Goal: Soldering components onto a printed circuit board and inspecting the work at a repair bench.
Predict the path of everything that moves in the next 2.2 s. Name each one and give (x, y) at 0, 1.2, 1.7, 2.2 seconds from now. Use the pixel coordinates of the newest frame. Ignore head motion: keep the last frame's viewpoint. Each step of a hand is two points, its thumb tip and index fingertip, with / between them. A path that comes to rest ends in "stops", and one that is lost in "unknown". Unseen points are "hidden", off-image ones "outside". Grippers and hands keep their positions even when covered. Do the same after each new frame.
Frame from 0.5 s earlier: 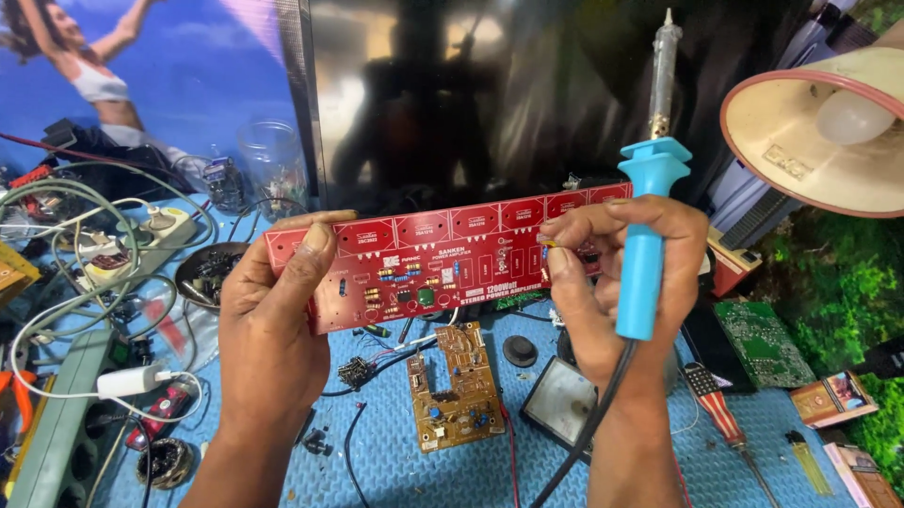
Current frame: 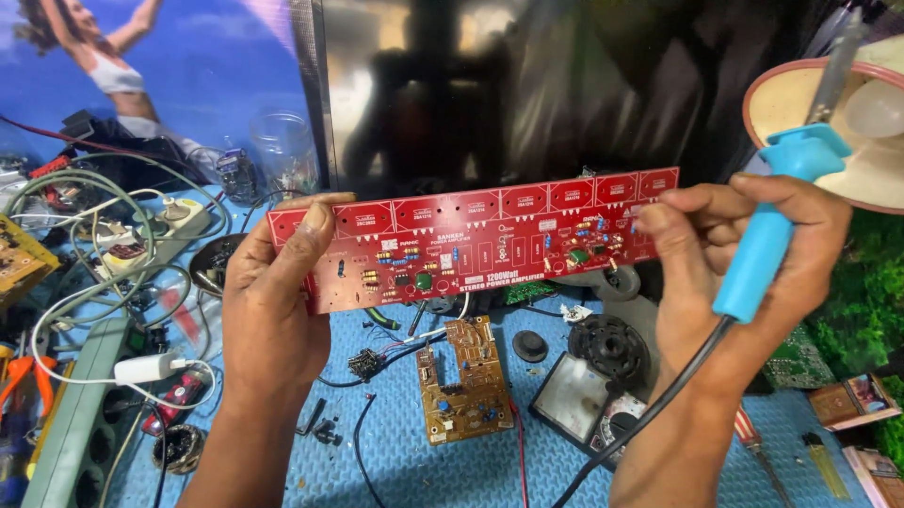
blue soldering iron: (794, 176) (730, 185) stops
left hand: (319, 213)/(344, 203) (283, 196)/(296, 186) (343, 234)/(313, 192) (360, 253)/(320, 188)
right hand: (646, 198)/(750, 189) (620, 206)/(690, 178) (626, 203)/(699, 172) (624, 196)/(694, 170)

